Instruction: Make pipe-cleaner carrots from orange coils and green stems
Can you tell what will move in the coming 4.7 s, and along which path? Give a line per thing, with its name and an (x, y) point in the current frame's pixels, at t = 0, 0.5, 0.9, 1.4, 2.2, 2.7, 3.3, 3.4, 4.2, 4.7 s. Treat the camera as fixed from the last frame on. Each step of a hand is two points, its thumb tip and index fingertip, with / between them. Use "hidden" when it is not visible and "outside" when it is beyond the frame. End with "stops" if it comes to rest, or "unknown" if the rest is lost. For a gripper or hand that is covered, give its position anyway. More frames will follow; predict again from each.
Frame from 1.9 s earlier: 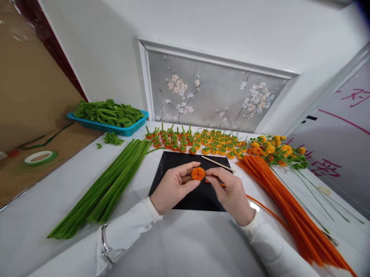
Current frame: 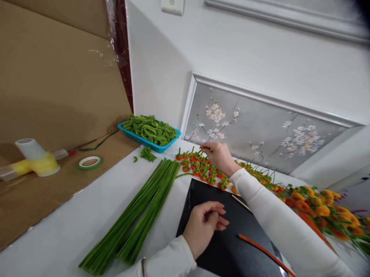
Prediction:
orange coiled pipe-cleaner carrot with green stem: (197, 155) (206, 164) (226, 168) (219, 169) hidden hidden hidden hidden hidden hidden
curved orange pipe cleaner: (272, 256) (272, 256) (272, 256) (272, 256) (272, 256) outside outside outside outside (253, 231)
left hand: (217, 208)/(225, 207) (183, 182)/(184, 176) (186, 180)/(187, 176) (217, 197)/(224, 190) (231, 212)/(234, 211) (250, 226)/(252, 228) (254, 233)/(257, 235) (253, 233)/(255, 235) (264, 234)/(261, 226) (242, 200)/(239, 199)
right hand: (204, 150)/(199, 150) (212, 161)/(207, 161) (235, 173)/(229, 173) (227, 177)/(220, 173) (251, 194)/(243, 186) (265, 230)/(260, 229) (326, 238)/(323, 238) (328, 236)/(325, 236) (329, 235)/(322, 235) (260, 238)/(248, 236)

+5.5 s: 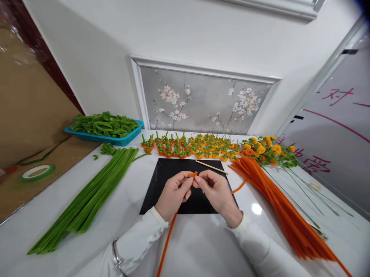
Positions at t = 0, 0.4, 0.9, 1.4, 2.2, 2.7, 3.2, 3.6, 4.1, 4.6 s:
curved orange pipe cleaner: (238, 189) (239, 190) (237, 189) (235, 186) (237, 190) (257, 220) (242, 190) (241, 188) (242, 192) (228, 173)
orange pipe cleaner: (169, 237) (163, 238) (167, 233) (158, 234) (149, 241) (146, 242) (141, 243) (153, 234) (192, 188) (149, 233)
left hand: (195, 177)/(197, 181) (195, 177)/(197, 186) (193, 177)/(193, 187) (195, 178)/(194, 186) (197, 182)/(194, 194) (191, 185)/(191, 194) (188, 183)/(189, 194) (195, 181)/(192, 194) (189, 191)/(189, 202) (194, 187)/(192, 196)
right hand: (196, 177)/(196, 183) (197, 179)/(195, 177) (200, 181)/(189, 181) (201, 182)/(188, 183) (198, 184)/(187, 177) (199, 187)/(189, 179) (198, 183)/(192, 184) (197, 184)/(192, 183) (200, 185)/(197, 191) (200, 183)/(191, 185)

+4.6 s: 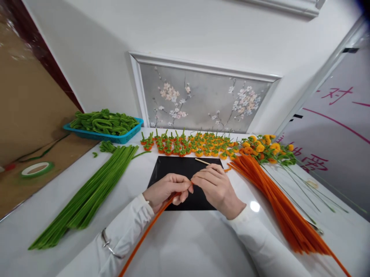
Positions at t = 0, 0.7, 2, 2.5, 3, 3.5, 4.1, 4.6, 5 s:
curved orange pipe cleaner: (228, 170) (231, 178) (247, 197) (254, 202) (217, 170) (273, 175) (268, 173) stops
orange pipe cleaner: (149, 229) (190, 181) (192, 181) (190, 178) (174, 167) (202, 162) (230, 182) (235, 184) (233, 183)
left hand: (193, 184)/(192, 193) (190, 181)/(193, 182) (188, 180)/(192, 180) (183, 178)/(187, 179) (160, 167)/(163, 168) (165, 165)/(170, 164) (186, 173)/(190, 173) (206, 162)/(209, 165) (204, 162)/(206, 165)
right hand: (199, 180)/(191, 183) (198, 180)/(197, 189) (198, 189)/(199, 195) (211, 180)/(206, 186) (223, 174)/(223, 178) (252, 161)/(246, 169) (195, 178)/(190, 174) (199, 183)/(190, 181) (199, 184)/(192, 184)

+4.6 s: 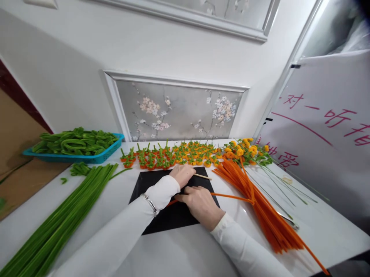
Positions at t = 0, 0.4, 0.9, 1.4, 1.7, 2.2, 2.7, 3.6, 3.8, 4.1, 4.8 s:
curved orange pipe cleaner: (249, 182) (249, 181) (244, 182) (237, 179) (238, 179) (240, 180) (239, 182) (243, 187) (244, 186) (242, 185) (214, 176)
orange pipe cleaner: (220, 195) (218, 194) (217, 190) (194, 203) (208, 204) (213, 211) (209, 210) (214, 204) (216, 204) (215, 207) (172, 204)
thin wooden stick: (198, 175) (195, 177) (181, 206) (176, 223) (178, 209) (180, 197) (174, 191) (179, 195) (180, 196) (174, 190) (178, 210)
left hand: (191, 175)/(194, 177) (189, 175)/(191, 178) (170, 206)/(167, 218) (166, 197)/(173, 235) (170, 212)/(167, 231) (171, 207)/(169, 218) (165, 200)/(165, 209) (165, 207)/(167, 212) (166, 210)/(169, 212) (165, 205)/(170, 205) (167, 208)/(168, 216)
right hand: (185, 199)/(175, 198) (184, 200)/(177, 202) (183, 194)/(173, 196) (175, 201)/(171, 205) (175, 205)/(170, 211) (177, 203)/(172, 212) (174, 212)/(173, 220) (176, 204)/(170, 199) (179, 203)/(173, 201) (177, 206)/(175, 204) (175, 197)/(171, 201)

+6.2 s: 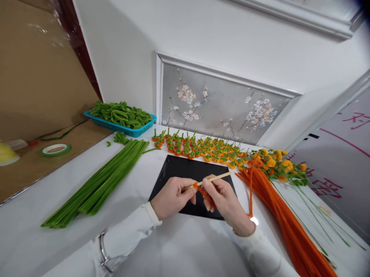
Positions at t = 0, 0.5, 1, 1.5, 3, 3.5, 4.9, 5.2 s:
curved orange pipe cleaner: (251, 181) (251, 181) (259, 186) (253, 178) (238, 169) (244, 175) (242, 174) (246, 173)
orange pipe cleaner: (202, 192) (196, 183) (197, 191) (201, 195) (203, 193) (197, 187) (200, 189) (202, 188)
thin wooden stick: (208, 181) (207, 178) (200, 187) (212, 202) (217, 197) (205, 178) (208, 180) (206, 186)
left hand: (197, 189)/(194, 204) (196, 185)/(195, 198) (189, 189)/(193, 200) (199, 195)/(197, 202) (198, 191)/(203, 196) (189, 180)/(197, 183) (191, 181)/(201, 178) (195, 185)/(202, 184)
right hand: (203, 180)/(202, 191) (201, 186)/(201, 191) (207, 187)/(201, 190) (206, 187)/(207, 198) (205, 192)/(211, 204) (205, 197)/(210, 210) (208, 198)/(211, 209) (209, 189)/(208, 188)

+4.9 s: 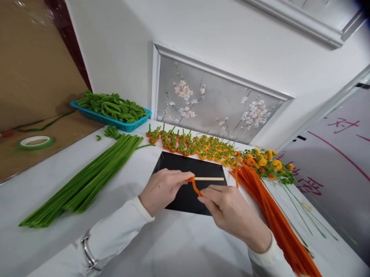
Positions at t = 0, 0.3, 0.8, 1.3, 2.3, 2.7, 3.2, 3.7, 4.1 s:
curved orange pipe cleaner: (236, 173) (240, 172) (241, 172) (228, 171) (233, 171) (234, 172) (233, 171) (233, 177) (235, 182)
thin wooden stick: (202, 178) (201, 184) (212, 195) (203, 177) (202, 188) (201, 189) (201, 191) (208, 198) (200, 185)
left hand: (185, 179)/(196, 176) (189, 183)/(197, 182) (192, 188)/(201, 191) (183, 182)/(197, 175) (186, 188)/(196, 188) (187, 196)/(199, 193) (193, 197)/(193, 201) (194, 196)/(198, 200) (190, 186)/(198, 186)
right hand: (202, 196)/(205, 207) (204, 187)/(203, 186) (208, 184)/(207, 192) (203, 195)/(206, 205) (205, 180)/(202, 183) (204, 181)/(200, 185) (202, 183)/(198, 188) (199, 195)/(201, 206) (197, 203)/(202, 213)

